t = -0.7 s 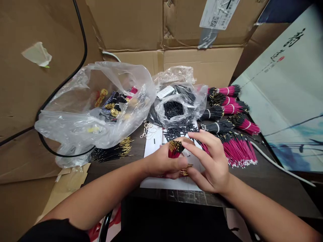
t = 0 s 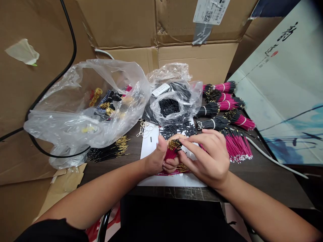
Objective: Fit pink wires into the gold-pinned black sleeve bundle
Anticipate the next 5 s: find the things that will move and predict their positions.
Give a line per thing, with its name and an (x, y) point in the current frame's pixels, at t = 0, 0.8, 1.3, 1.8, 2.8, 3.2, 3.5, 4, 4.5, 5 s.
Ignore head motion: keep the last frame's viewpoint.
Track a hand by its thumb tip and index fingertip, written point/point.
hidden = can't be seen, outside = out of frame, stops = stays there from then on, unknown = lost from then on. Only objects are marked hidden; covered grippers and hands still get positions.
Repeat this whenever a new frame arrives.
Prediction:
bundle of gold-pinned pink wires: (173, 149) (171, 145) (174, 147) (173, 146) (175, 146) (175, 147) (173, 145) (167, 145) (171, 142) (168, 143)
single pink wire: hidden hidden hidden hidden hidden hidden (181, 152) (185, 151) (180, 146) (177, 144)
left hand: (159, 134)/(187, 148) (185, 150)/(174, 154) (184, 152)/(181, 155) (188, 157)/(175, 154) (181, 154)/(175, 153) (184, 156)/(176, 154) (191, 161)/(176, 153) (180, 133)/(177, 154) (182, 136)/(169, 156) (180, 136)/(176, 150)
right hand: (183, 152)/(183, 142) (191, 172)/(184, 153) (183, 153)/(184, 146) (186, 151)/(186, 150) (184, 153)/(181, 149) (184, 156)/(180, 152) (189, 152)/(188, 150) (195, 142)/(195, 143) (184, 146)/(183, 143) (185, 148)/(185, 139)

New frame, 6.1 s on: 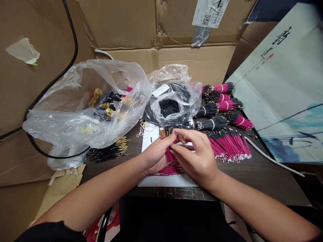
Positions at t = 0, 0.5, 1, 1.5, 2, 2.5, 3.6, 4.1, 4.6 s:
left hand: (178, 133)/(184, 141) (178, 132)/(186, 142) (175, 131)/(183, 141) (176, 132)/(183, 140) (171, 127)/(177, 138) (172, 129)/(173, 147) (177, 138)/(182, 145) (175, 133)/(177, 144) (169, 128)/(170, 138)
right hand: (178, 151)/(171, 146) (177, 152)/(173, 146) (175, 152)/(172, 144) (174, 152)/(171, 147) (173, 157)/(171, 150) (172, 159)/(171, 152) (172, 161)/(173, 155) (171, 164)/(171, 153) (175, 161)/(169, 159)

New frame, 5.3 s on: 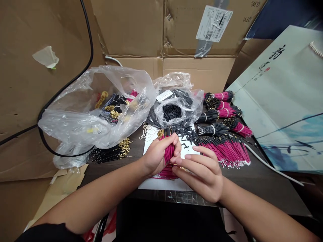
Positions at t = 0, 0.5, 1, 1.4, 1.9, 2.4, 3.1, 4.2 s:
bundle of gold-pinned pink wires: (168, 148) (178, 149) (179, 150) (179, 150) (178, 149) (178, 149) (176, 150) (167, 145)
left hand: (175, 135)/(176, 145) (187, 156)/(186, 162) (185, 162)/(186, 164) (185, 162)/(185, 166) (184, 162)/(185, 167) (183, 161)/(187, 166) (186, 160)/(186, 165) (182, 142)/(173, 159)
right hand: (181, 171)/(176, 174) (197, 149)/(196, 145) (196, 148)/(195, 144) (193, 153)/(190, 146) (192, 156)/(189, 148) (192, 150)/(190, 148) (189, 149)/(190, 147) (175, 164)/(174, 155)

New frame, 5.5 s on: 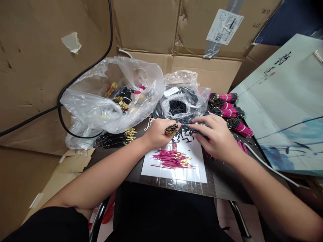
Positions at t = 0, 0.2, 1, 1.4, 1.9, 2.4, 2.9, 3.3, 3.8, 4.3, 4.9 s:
bundle of gold-pinned pink wires: (171, 131) (173, 132) (185, 138) (182, 145) (183, 144) (184, 142) (183, 141) (183, 141) (186, 140) stops
left hand: (180, 129)/(172, 135) (182, 130)/(172, 136) (191, 136)/(183, 139) (190, 143)/(182, 144) (192, 144)/(186, 140) (189, 141)/(186, 140) (188, 139)/(188, 139) (187, 139)/(187, 137) (186, 140)/(190, 137) (184, 138)/(187, 133) (182, 139)/(187, 133)
right hand: (194, 136)/(189, 127) (192, 139)/(188, 137) (189, 140)/(187, 138) (187, 140)/(188, 141) (196, 140)/(195, 140) (195, 140)/(193, 138) (195, 141)/(195, 136) (195, 138)/(194, 136) (205, 139)/(205, 139) (199, 144)/(199, 144) (197, 143)/(196, 142)

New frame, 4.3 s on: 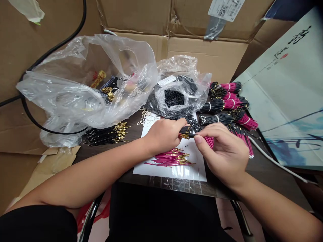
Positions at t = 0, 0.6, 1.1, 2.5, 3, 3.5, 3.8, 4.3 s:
left hand: (180, 133)/(185, 127) (179, 134)/(184, 127) (179, 133)/(183, 129) (176, 133)/(178, 129) stops
right hand: (197, 139)/(197, 139) (195, 138)/(195, 136) (194, 138)/(194, 136) (193, 139)/(193, 138) stops

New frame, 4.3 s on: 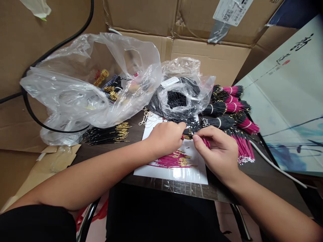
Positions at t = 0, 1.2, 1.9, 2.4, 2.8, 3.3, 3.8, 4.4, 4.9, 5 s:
small black sleeve: hidden hidden (192, 150) (192, 150) (192, 150) (192, 150) (192, 150) (192, 150) (200, 132) (202, 132)
left hand: (177, 135)/(179, 132) (177, 136)/(179, 133) (179, 137)/(180, 134) (180, 136)/(181, 134) (179, 136)/(180, 133) (178, 135)/(181, 131) (180, 135)/(183, 132) (181, 134)/(187, 131) (185, 137)/(190, 135) (185, 137)/(190, 134)
right hand: (196, 139)/(194, 139) (195, 140)/(194, 138) (194, 140)/(193, 140) (194, 141)/(197, 131) (195, 139)/(195, 139) (195, 144)/(192, 131) (195, 144)/(191, 132) (196, 149)/(193, 149) (211, 136)/(204, 132) (213, 138)/(207, 132)

